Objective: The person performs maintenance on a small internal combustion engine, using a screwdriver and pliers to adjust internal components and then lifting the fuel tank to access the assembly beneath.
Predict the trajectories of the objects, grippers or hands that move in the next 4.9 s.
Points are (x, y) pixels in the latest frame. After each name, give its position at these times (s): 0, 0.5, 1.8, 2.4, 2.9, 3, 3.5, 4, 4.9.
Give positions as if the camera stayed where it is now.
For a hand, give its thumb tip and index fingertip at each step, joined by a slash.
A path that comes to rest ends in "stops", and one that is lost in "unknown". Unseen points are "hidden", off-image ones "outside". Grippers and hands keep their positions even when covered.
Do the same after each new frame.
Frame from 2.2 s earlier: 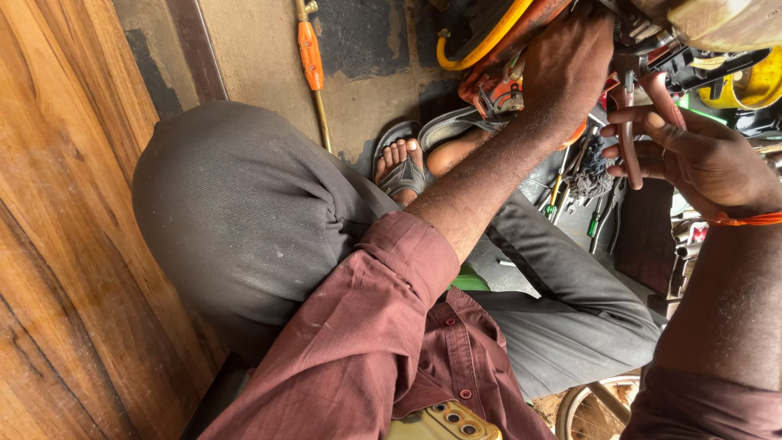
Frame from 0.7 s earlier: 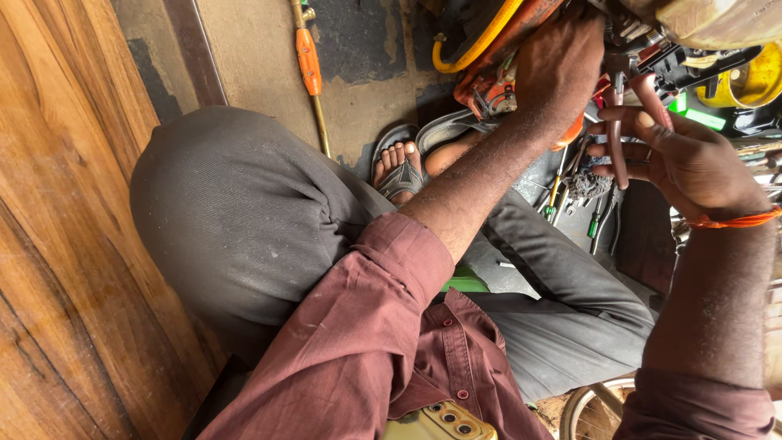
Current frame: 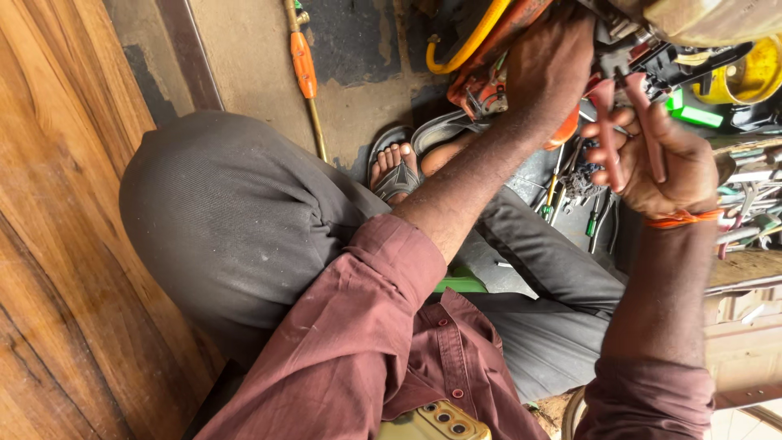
left hand: (590, 31)/(585, 32) (586, 23)/(584, 20) (579, 34)/(580, 31) (579, 31)/(576, 34) (582, 37)/(579, 36) (583, 40)/(580, 34) (581, 42)/(579, 37) stops
right hand: (669, 103)/(619, 113) (652, 108)/(626, 69) (644, 112)/(621, 75) (653, 121)/(616, 84) (662, 94)/(626, 125) (674, 99)/(635, 122) (644, 116)/(619, 75) (660, 105)/(617, 94) (642, 125)/(624, 93)

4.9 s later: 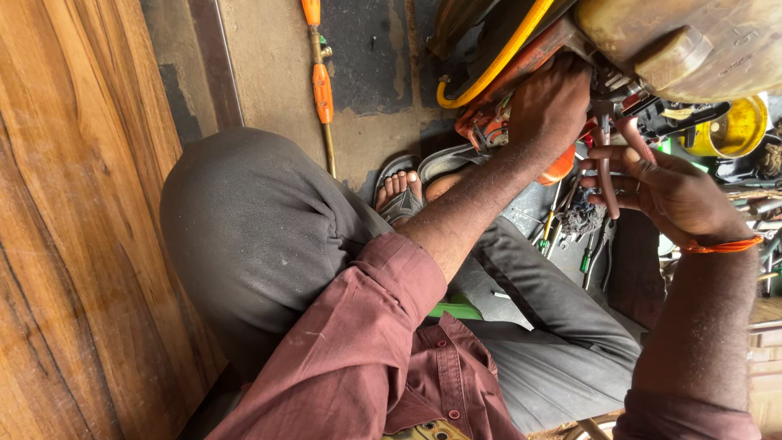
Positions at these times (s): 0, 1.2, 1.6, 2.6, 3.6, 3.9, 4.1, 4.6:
right hand: (633, 158)/(616, 129) (646, 142)/(612, 116) (631, 141)/(608, 118) (637, 133)/(606, 114) (628, 129)/(601, 112) (639, 120)/(613, 160) (637, 140)/(601, 130) (631, 137)/(602, 121)

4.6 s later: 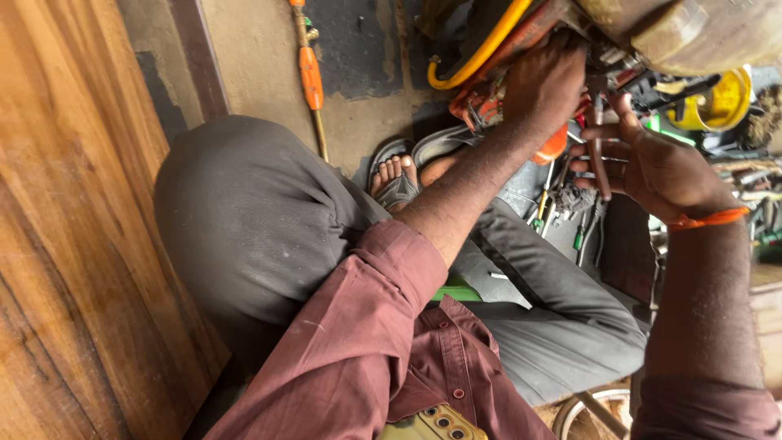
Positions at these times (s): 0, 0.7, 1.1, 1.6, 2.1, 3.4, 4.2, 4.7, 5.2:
pink-handled pliers: (607, 115) (597, 116) (600, 115) (595, 111) (606, 107) (595, 114) (602, 106) (601, 103) (590, 101)
right hand: (632, 119)/(602, 103) (611, 126)/(575, 114) (626, 126)/(595, 106) (603, 120)/(570, 117) (636, 110)/(604, 103) (610, 128)/(599, 105) (624, 108)/(596, 86) (626, 104)/(613, 145) (610, 102)/(576, 123)

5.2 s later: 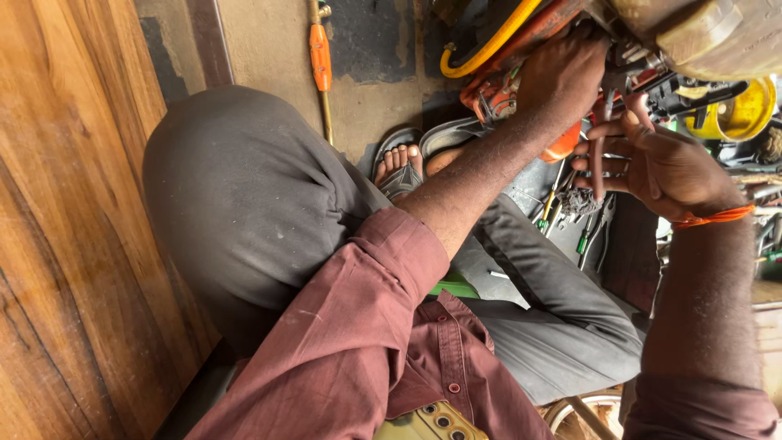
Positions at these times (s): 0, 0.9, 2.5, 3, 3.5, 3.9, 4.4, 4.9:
pink-handled pliers: (618, 112) (623, 115) (574, 210) (578, 215) (571, 211) stops
left hand: (591, 58)/(591, 51) (601, 86)/(596, 57) (592, 49)/(575, 37) unknown
right hand: (634, 113)/(595, 133) (650, 106)/(636, 158) (578, 231)/(587, 236) (584, 225)/(589, 225) (537, 240)/(545, 226) (511, 243)/(512, 241) (508, 224)/(514, 218) (504, 225)/(509, 224)

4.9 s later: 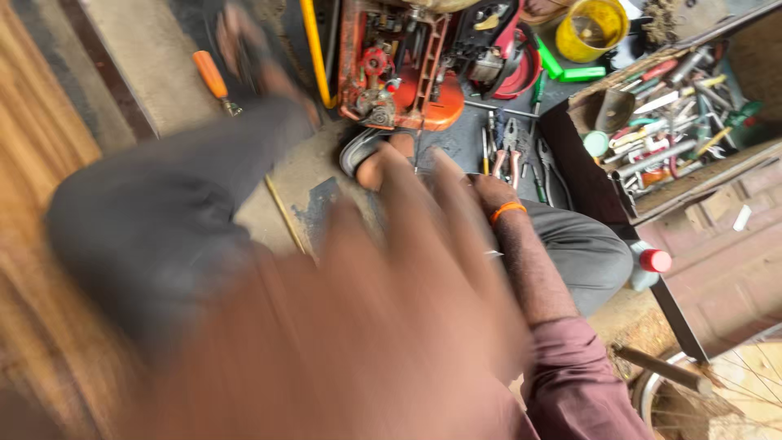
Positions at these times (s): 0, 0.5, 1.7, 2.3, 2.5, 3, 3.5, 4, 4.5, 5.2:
thin black control cable: (419, 142) (442, 138) hidden (440, 22) (438, 30) (377, 103) (380, 99) (409, 52) (390, 83) (426, 96)
left hand: (471, 218)/(418, 169) (424, 135)/(416, 112) (453, 33)/(453, 28) (430, 44)/(427, 24) (422, 51)/(424, 25) (428, 47)/(429, 16) (436, 35)/(435, 30) (392, 85)/(392, 55) (392, 132)/(390, 123) (412, 140)/(416, 138)
right hand: (452, 184)/(464, 183) (429, 167)/(436, 150) (460, 79)/(464, 73) (466, 85)/(471, 79) (465, 86)/(470, 79) (462, 86)/(467, 79) (463, 92)/(467, 85) (469, 97)/(475, 89) (398, 129)/(377, 103) (424, 134)/(431, 110)

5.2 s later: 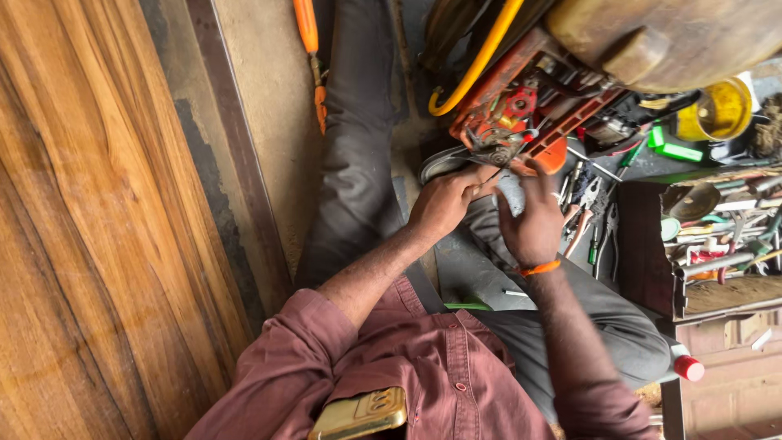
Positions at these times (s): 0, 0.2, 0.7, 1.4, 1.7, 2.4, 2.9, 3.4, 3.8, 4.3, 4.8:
thin black control cable: (513, 156) (510, 149) (506, 162) (491, 162) (495, 160) (496, 157) (483, 169) (486, 153) (491, 138) (496, 145) (498, 153)
left hand: (476, 187)/(480, 185) (472, 189)/(475, 185) (472, 178)/(470, 178) (460, 158)/(470, 159) (461, 157)/(473, 159) (458, 153)/(475, 162) (435, 144)/(465, 159) (438, 134)/(457, 148) (458, 122)/(469, 138) (458, 124)/(464, 141) (478, 123)/(472, 145)
right hand: (499, 194)/(514, 172) (498, 177)/(491, 178) (491, 203)/(476, 192) (481, 168)/(469, 168) (483, 165)/(472, 165) (485, 166)/(475, 167) (475, 173)/(464, 173) (472, 157)/(463, 159) (481, 138)/(473, 148) (477, 158)/(509, 132) (502, 163)/(508, 159)

